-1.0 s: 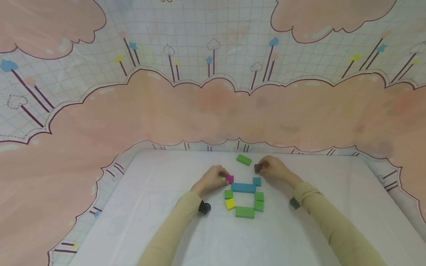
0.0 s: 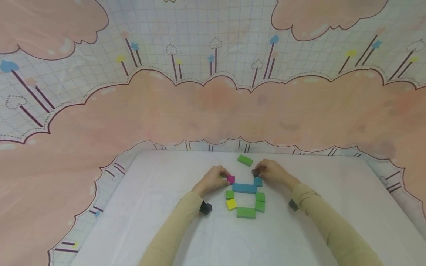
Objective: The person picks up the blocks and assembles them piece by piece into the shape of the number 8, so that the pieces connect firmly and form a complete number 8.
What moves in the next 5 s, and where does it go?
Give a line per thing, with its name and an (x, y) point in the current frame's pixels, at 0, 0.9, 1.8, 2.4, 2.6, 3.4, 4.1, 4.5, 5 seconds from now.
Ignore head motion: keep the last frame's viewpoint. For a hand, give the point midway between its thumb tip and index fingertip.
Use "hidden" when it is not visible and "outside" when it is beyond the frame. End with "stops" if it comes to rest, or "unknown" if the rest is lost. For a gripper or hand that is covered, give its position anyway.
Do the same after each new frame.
left hand: (225, 180) (226, 179) (226, 179) (226, 179) (226, 180) (223, 177) (213, 180) stops

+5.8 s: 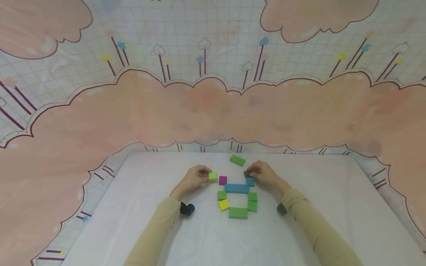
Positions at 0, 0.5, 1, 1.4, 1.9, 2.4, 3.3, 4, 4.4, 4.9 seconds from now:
lime green cube: (212, 177) (216, 174) (220, 172) (222, 171) stops
left hand: (206, 176) (210, 173) (214, 172) (216, 170) stops

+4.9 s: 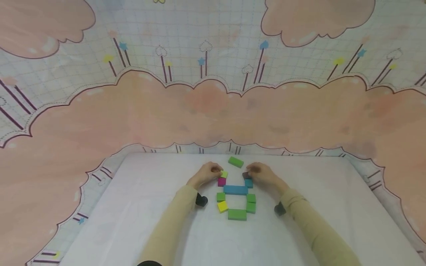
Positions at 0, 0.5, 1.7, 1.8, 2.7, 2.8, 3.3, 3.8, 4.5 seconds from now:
right hand: (243, 171) (243, 167) (233, 161) (233, 162) (233, 162) (233, 162) (233, 164) (232, 166) (232, 169)

